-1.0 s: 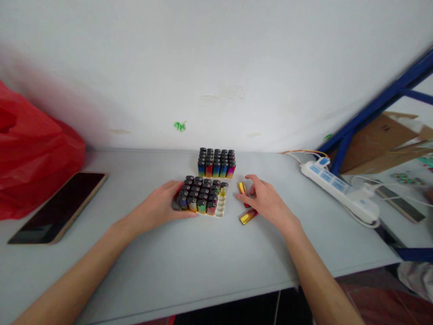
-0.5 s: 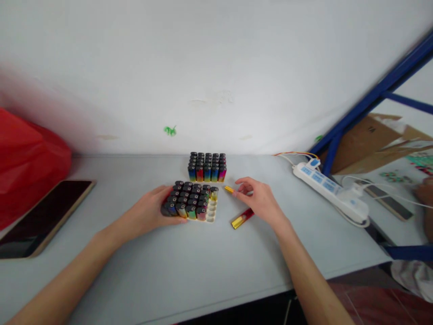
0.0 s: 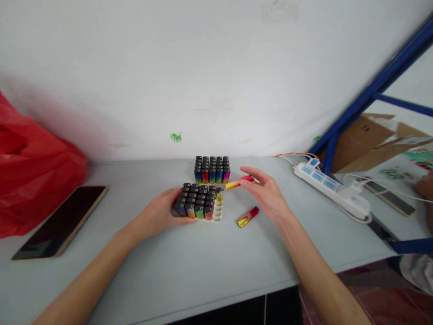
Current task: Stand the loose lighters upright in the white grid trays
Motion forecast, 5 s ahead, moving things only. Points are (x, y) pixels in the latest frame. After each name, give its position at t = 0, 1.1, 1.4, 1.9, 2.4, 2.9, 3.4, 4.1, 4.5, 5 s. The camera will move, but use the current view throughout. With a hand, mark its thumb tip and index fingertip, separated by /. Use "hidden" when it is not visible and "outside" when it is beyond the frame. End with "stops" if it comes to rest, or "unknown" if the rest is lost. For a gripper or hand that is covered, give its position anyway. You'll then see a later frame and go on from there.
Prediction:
red and gold lighter: (239, 182) (243, 190) (242, 193) (245, 189) (239, 185) (223, 197) (219, 197) stops
red and gold lighter: (248, 217) (248, 217) (248, 217) (248, 217) (248, 217) (248, 217) (248, 217) (247, 193) (238, 191) (242, 193)
right hand: (238, 182)/(240, 169) (237, 173)/(240, 196) (236, 181)/(244, 199) (241, 174)/(245, 197) (237, 176)/(233, 190) (223, 191)/(226, 199) (232, 200)/(233, 205) (250, 190)/(251, 187) (228, 183)/(230, 189) (230, 189)/(244, 202)

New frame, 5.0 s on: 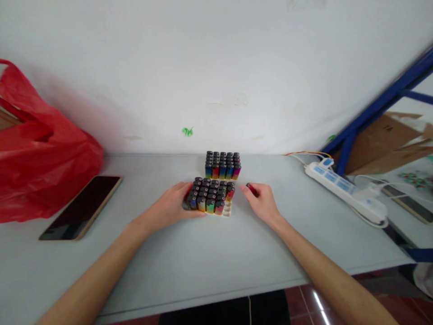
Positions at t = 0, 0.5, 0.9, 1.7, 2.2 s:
red and gold lighter: (253, 190) (253, 189) (252, 187) (232, 196) (231, 193)
right hand: (240, 185)/(254, 199) (241, 185)/(255, 198) (241, 185)/(245, 193) (229, 198)/(236, 205) (223, 212)/(236, 213)

